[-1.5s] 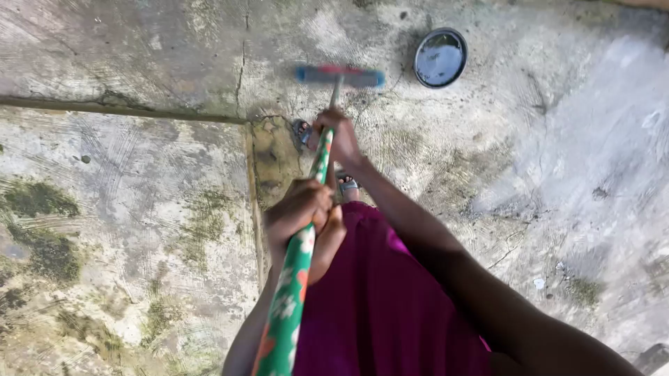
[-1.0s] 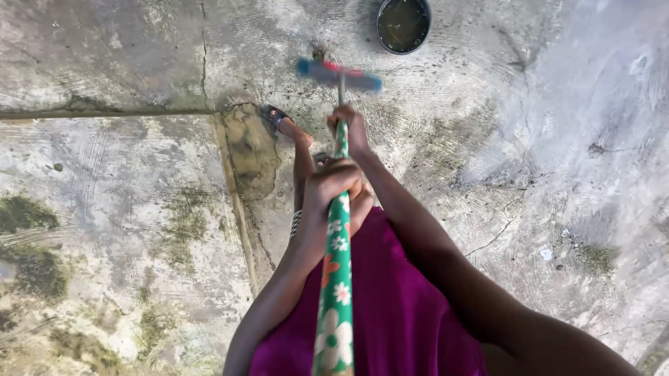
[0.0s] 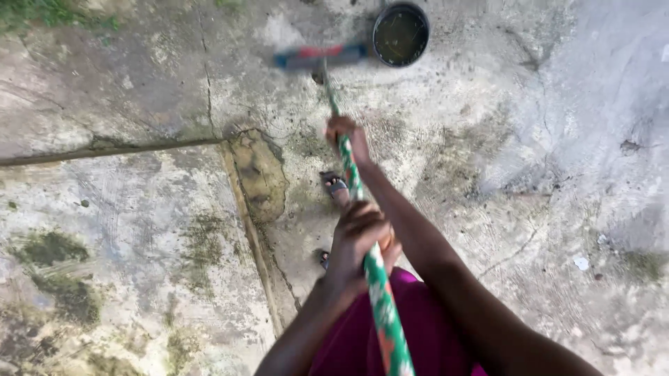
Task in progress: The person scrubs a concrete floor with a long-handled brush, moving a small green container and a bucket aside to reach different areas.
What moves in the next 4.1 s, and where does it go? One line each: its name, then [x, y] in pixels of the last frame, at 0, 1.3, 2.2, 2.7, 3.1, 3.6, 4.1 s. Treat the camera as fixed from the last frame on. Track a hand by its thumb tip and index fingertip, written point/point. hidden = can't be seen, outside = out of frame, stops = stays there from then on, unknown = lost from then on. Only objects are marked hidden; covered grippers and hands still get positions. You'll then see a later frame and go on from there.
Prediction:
long-handled scrub brush with green floral handle: [350, 167] [331, 203] [332, 139] [368, 229] [412, 227] [432, 223] [395, 295]
left hand: [399, 246]/[375, 249] [361, 284]/[333, 289] [359, 198]/[342, 210] [397, 318]/[369, 327] [456, 325]/[435, 322] [465, 313]/[447, 312] outside
right hand: [328, 126]/[326, 135] [327, 174]/[321, 176] [314, 100]/[313, 101] [357, 191]/[357, 194] [393, 177]/[390, 180] [414, 171]/[413, 172] [371, 237]/[374, 240]

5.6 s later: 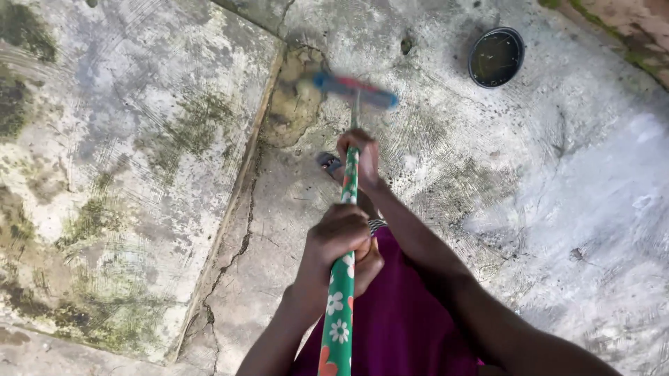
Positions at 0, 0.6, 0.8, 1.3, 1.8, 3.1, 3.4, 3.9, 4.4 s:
long-handled scrub brush with green floral handle: [350, 175] [318, 182] [315, 182] [282, 236] [272, 252] [337, 246] [351, 236] [390, 257] [397, 316]
left hand: [373, 248]/[347, 257] [333, 254]/[309, 255] [330, 259]/[305, 271] [294, 318]/[269, 323] [270, 326]/[251, 337] [349, 338]/[332, 350] [370, 322]/[355, 328] [409, 346]/[392, 356] outside
right hand: [339, 143]/[345, 148] [310, 151]/[313, 162] [310, 151]/[316, 153] [280, 195]/[286, 196] [280, 199]/[280, 208] [329, 193]/[334, 197] [338, 193]/[340, 194] [377, 207]/[380, 212] [376, 262]/[380, 264]

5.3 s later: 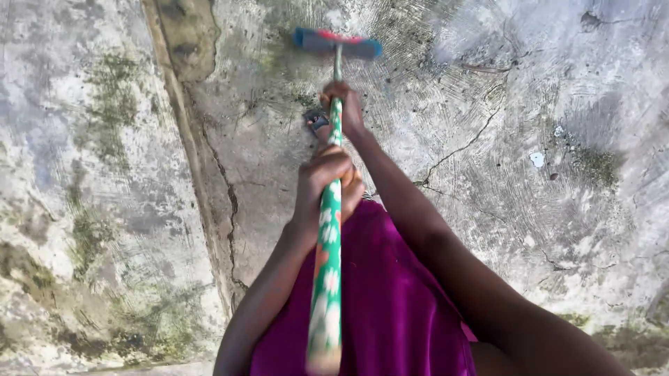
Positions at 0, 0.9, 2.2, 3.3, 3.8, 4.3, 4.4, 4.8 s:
long-handled scrub brush with green floral handle: [336, 122] [279, 110] [172, 174] [184, 264] [215, 259] [241, 296] [246, 266] [287, 283]
left hand: [357, 178]/[337, 186] [295, 156]/[277, 163] [163, 242]/[137, 254] [173, 326]/[152, 343] [215, 319]/[204, 334] outside [246, 339]/[230, 355] [301, 358]/[285, 361]
right hand: [322, 97]/[325, 100] [271, 87]/[279, 88] [190, 149]/[198, 150] [205, 239]/[203, 236] [222, 228]/[225, 224] [247, 255]/[251, 253] [250, 226]/[254, 226] [281, 240]/[285, 240]

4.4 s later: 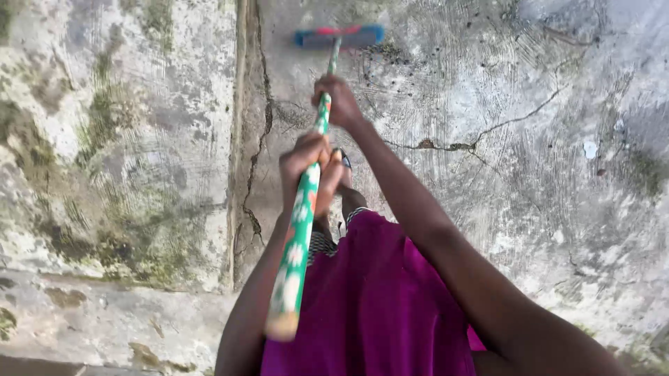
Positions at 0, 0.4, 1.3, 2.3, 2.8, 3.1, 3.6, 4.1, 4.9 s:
long-handled scrub brush with green floral handle: [323, 115] [361, 150] [374, 174] [381, 232] [404, 242] [412, 231] [582, 204] [662, 106] outside
left hand: [338, 156]/[317, 167] [386, 207]/[368, 205] [403, 226]/[382, 228] [398, 292]/[382, 297] [428, 316]/[409, 323] [434, 295]/[418, 299] outside/[646, 282] outside outside
right hand: [315, 103]/[320, 101] [347, 124]/[349, 127] [354, 149]/[359, 156] [366, 198]/[373, 199] [380, 203]/[387, 204] [389, 202]/[397, 203] [524, 161]/[532, 163] [588, 74]/[592, 76] [595, 39]/[592, 49]

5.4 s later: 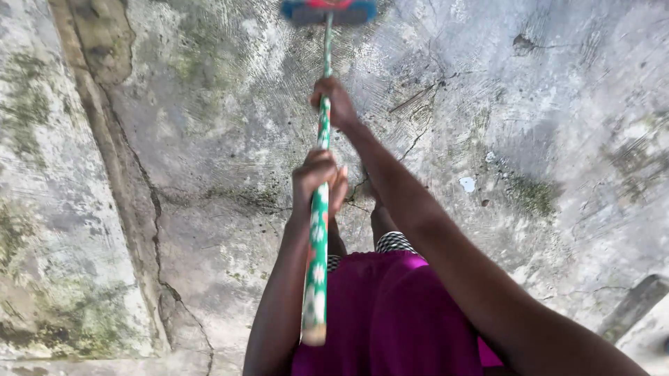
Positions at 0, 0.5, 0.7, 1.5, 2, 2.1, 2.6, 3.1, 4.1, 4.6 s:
long-handled scrub brush with green floral handle: [324, 123] [360, 166] [387, 136] [441, 166] [472, 180] [474, 170] [452, 276] [485, 262] [574, 313] [559, 305]
left hand: [341, 172]/[327, 189] [393, 227]/[380, 236] [421, 185]/[412, 196] [474, 244]/[458, 240] [498, 262]/[485, 262] [492, 238]/[478, 236] [497, 371]/[477, 375] [525, 341]/[511, 347] outside outside
right hand: [311, 93]/[314, 99] [342, 136]/[347, 141] [364, 106]/[370, 117] [425, 125]/[422, 139] [460, 132]/[453, 142] [462, 128]/[462, 138] [426, 231]/[431, 232] [457, 217]/[458, 224] [525, 263]/[531, 265] [541, 255]/[531, 261]

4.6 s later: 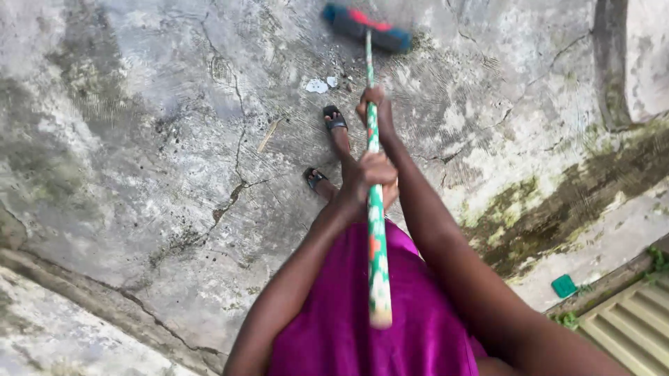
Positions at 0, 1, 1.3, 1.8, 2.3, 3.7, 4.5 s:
long-handled scrub brush with green floral handle: [373, 128] [453, 124] [498, 54] [522, 78] [530, 104] outside outside
left hand: [394, 188]/[379, 188] [516, 178]/[493, 180] [556, 94]/[543, 88] [618, 106]/[607, 94] [572, 153]/[559, 144] outside outside
right hand: [363, 93]/[364, 105] [419, 113]/[423, 115] [471, 36]/[463, 44] [470, 69]/[471, 76] [497, 77]/[498, 89] [634, 85]/[634, 92] [658, 109]/[658, 117]

